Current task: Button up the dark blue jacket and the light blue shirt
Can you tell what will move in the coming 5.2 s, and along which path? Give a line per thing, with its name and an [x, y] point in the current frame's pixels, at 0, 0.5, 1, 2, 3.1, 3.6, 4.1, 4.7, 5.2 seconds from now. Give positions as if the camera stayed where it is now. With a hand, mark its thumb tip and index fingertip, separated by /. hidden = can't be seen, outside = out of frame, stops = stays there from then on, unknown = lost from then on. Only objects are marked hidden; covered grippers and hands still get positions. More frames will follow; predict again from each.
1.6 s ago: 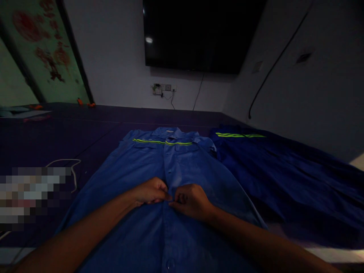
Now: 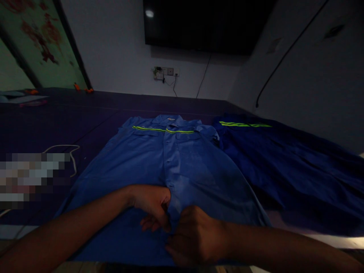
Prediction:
light blue shirt: [169, 180] [169, 180] [167, 179] [168, 163] [169, 158] stops
left hand: [169, 236]/[158, 231] [170, 234]/[155, 235] [163, 147]/[164, 152] [170, 130]/[172, 129] [166, 128]/[169, 127] stops
right hand: [169, 251]/[182, 254] [171, 267]/[177, 232] [180, 154]/[178, 152] [173, 127]/[170, 131] [173, 126]/[170, 128] [173, 125]/[169, 129] [173, 125]/[170, 130] [171, 129]/[169, 128] [171, 128]/[169, 127]

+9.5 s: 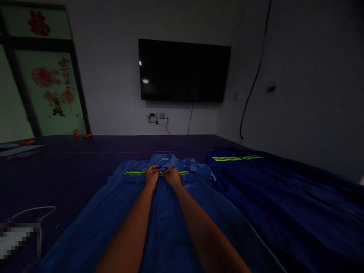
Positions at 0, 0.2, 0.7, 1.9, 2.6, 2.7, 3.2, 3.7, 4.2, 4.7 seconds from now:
light blue shirt: [162, 214] [162, 214] [162, 214] [162, 214] [162, 213] [163, 213] [162, 213] [161, 216] [162, 222] [162, 223]
left hand: [160, 171]/[159, 166] [160, 171]/[159, 166] [160, 171]/[160, 166] [160, 173]/[162, 167] [159, 171]/[161, 171] [158, 171]/[161, 171] [159, 172]/[162, 169] [156, 179]/[160, 170] [153, 193]/[156, 191] [161, 193]/[164, 187]
right hand: [165, 174]/[162, 175] [165, 175]/[162, 175] [166, 174]/[162, 173] [165, 171]/[164, 174] [166, 170]/[163, 171] [166, 170]/[163, 170] [165, 173]/[160, 171] [165, 181]/[160, 172] [166, 190]/[162, 188] [159, 187]/[164, 192]

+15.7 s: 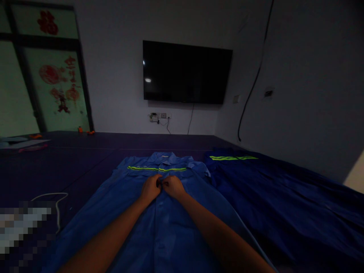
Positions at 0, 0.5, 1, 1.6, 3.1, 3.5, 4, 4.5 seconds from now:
light blue shirt: [160, 211] [160, 211] [161, 211] [160, 211] [159, 217] [160, 223] [163, 220] [163, 219]
left hand: [159, 186]/[162, 177] [159, 186]/[163, 176] [159, 186]/[162, 176] [158, 186]/[162, 176] [156, 192]/[162, 189] [154, 204]/[155, 206] [160, 211]/[169, 195] [159, 207]/[162, 207]
right hand: [165, 186]/[162, 187] [166, 183]/[163, 183] [164, 184]/[161, 184] [164, 184]/[162, 185] [165, 192]/[160, 188] [166, 205]/[164, 207] [165, 205]/[167, 209] [165, 204]/[165, 207]

